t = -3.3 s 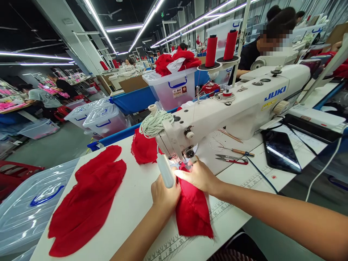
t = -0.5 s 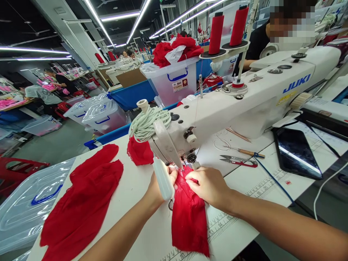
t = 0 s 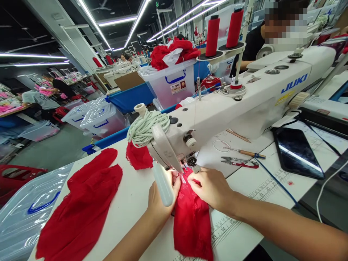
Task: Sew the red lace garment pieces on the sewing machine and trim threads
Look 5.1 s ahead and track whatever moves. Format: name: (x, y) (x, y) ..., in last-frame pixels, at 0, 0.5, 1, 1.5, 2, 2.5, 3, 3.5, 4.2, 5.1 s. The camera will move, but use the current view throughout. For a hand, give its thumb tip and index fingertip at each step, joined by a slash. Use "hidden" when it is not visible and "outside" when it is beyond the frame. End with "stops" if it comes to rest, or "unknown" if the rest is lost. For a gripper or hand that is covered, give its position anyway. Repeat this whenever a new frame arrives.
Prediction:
red lace garment piece: (192, 217) (194, 220) (196, 219) (197, 218) (197, 219) (199, 218) (200, 218) (200, 217) (199, 215) (197, 214)
left hand: (179, 178)/(176, 182) (174, 189)/(184, 184) (172, 194)/(185, 181) (172, 194)/(185, 181) (172, 193)/(185, 182) (174, 194)/(187, 182) (172, 195)/(187, 181) (174, 193)/(186, 180) (171, 193)/(184, 179) (172, 191)/(184, 178)
right hand: (196, 179)/(196, 190) (194, 178)/(193, 187) (195, 177)/(196, 187) (197, 178)/(199, 188) (196, 177)/(200, 187) (196, 177)/(201, 188) (196, 176)/(202, 189) (196, 174)/(202, 187) (196, 174)/(199, 184) (196, 174)/(197, 182)

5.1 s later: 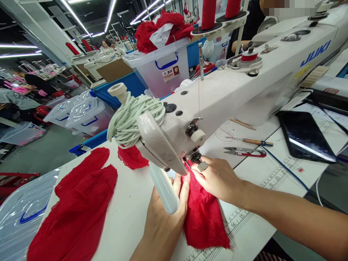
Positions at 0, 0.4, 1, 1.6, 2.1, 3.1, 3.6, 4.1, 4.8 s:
red lace garment piece: (204, 212) (205, 212) (205, 211) (204, 206) (204, 207) (199, 209) (188, 227) (145, 247) outside
red-handled thread snips: (245, 152) (245, 152) (245, 152) (245, 152) (245, 152) (245, 152) (245, 152) (245, 152) (232, 186)
left hand: (174, 189)/(187, 174) (173, 190)/(187, 175) (172, 190)/(186, 173) (172, 189)/(186, 173) (171, 188)/(185, 174) (169, 191)/(185, 179) (160, 195)/(161, 201) (162, 190)/(157, 192) (164, 214)/(166, 206)
right hand: (199, 168)/(201, 177) (199, 167)/(202, 178) (199, 167)/(201, 176) (198, 153)/(201, 165) (201, 152)/(204, 165) (195, 169)/(194, 169) (205, 226)/(194, 213) outside (234, 186)/(232, 190)

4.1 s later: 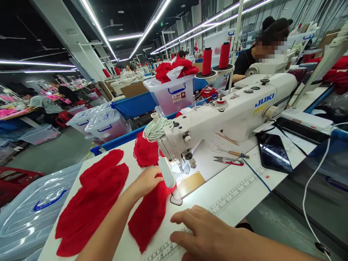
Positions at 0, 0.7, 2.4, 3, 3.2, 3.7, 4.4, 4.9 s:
red lace garment piece: (149, 214) (145, 234) (144, 240) (184, 225) (194, 219) (199, 209) (199, 207) (193, 219)
red-handled thread snips: (228, 161) (212, 179) hidden (219, 177) stops
left hand: (164, 180)/(160, 180) (164, 191)/(166, 190) (158, 191)/(156, 194) (180, 188)/(180, 190) (184, 195)/(183, 195) (181, 192)/(179, 195) (177, 187)/(176, 200) (175, 188)/(181, 210)
right hand: (181, 258)/(177, 238) (213, 178)/(212, 183) (178, 188)/(182, 195) (187, 188)/(185, 190) (188, 179)/(190, 182) (187, 173)/(193, 179) (189, 170)/(195, 177) (189, 201)/(186, 204)

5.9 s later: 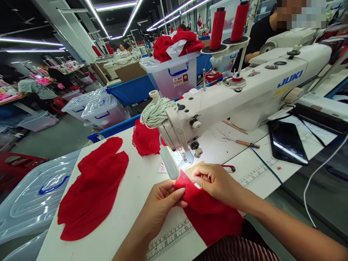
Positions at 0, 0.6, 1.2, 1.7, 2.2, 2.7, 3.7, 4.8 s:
red lace garment piece: (209, 212) (205, 219) (198, 198) (189, 201) (188, 196) (189, 198) (189, 205) (190, 203)
red-handled thread snips: (226, 167) (226, 167) (226, 167) (226, 167) (226, 167) (226, 167) (226, 167) (199, 180)
left hand: (188, 189)/(189, 190) (192, 187)/(196, 193) (186, 186)/(184, 194) (181, 178)/(180, 184) (177, 176)/(175, 177) (178, 176)/(176, 173) (185, 180)/(191, 181) (185, 181)/(191, 182)
right hand: (196, 176)/(198, 185) (196, 193)/(200, 205) (196, 177)/(200, 186) (191, 177)/(197, 179) (191, 183)/(188, 184) (193, 178)/(190, 184) (191, 180)/(189, 182) (205, 185)/(199, 180)

